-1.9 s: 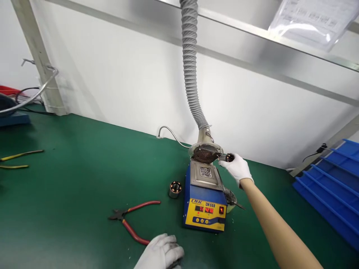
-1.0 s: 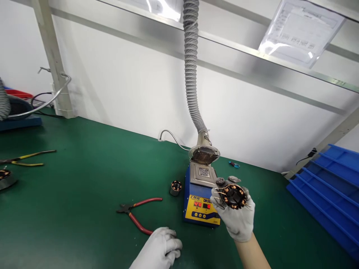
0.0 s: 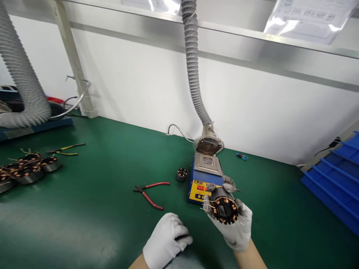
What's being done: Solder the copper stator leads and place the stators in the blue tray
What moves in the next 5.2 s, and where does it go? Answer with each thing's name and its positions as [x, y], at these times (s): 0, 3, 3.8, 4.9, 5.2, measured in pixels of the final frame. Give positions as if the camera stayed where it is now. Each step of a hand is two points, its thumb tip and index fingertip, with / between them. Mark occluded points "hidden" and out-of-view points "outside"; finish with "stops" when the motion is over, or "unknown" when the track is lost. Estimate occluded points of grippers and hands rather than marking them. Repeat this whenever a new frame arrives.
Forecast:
copper-wound steel stator: [182, 175] [176, 209] [202, 248] [195, 238] [197, 238]
left hand: [192, 234]/[188, 236] [178, 222]/[176, 216] [209, 251]/[199, 255] [192, 211]/[197, 223] [199, 230]/[202, 226]
right hand: [237, 198]/[229, 189] [211, 225]/[202, 221] [203, 234]/[202, 236] [202, 233]/[189, 228] [203, 230]/[192, 231]

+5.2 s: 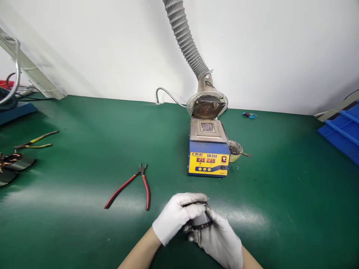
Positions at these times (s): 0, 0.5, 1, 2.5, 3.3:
copper-wound steel stator: [200, 216] [206, 208] [203, 217] [204, 219] [200, 224]
left hand: [202, 208]/[205, 199] [202, 224]/[202, 190] [188, 185]/[189, 181] [193, 191]/[187, 186] [197, 193]/[193, 191]
right hand: [205, 207]/[193, 209] [215, 198]/[195, 197] [208, 208]/[191, 210] [196, 219]/[206, 208] [195, 224]/[202, 210]

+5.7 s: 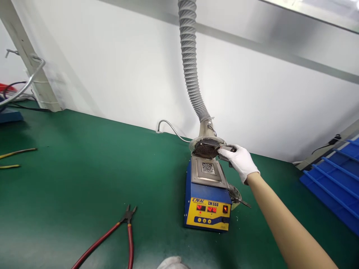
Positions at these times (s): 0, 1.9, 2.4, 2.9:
copper-wound steel stator: [227, 152] [233, 154] [237, 189] [244, 221]
right hand: [218, 149]/[221, 149] [230, 146]/[229, 147] [223, 193]/[234, 173] [231, 216]/[242, 201]

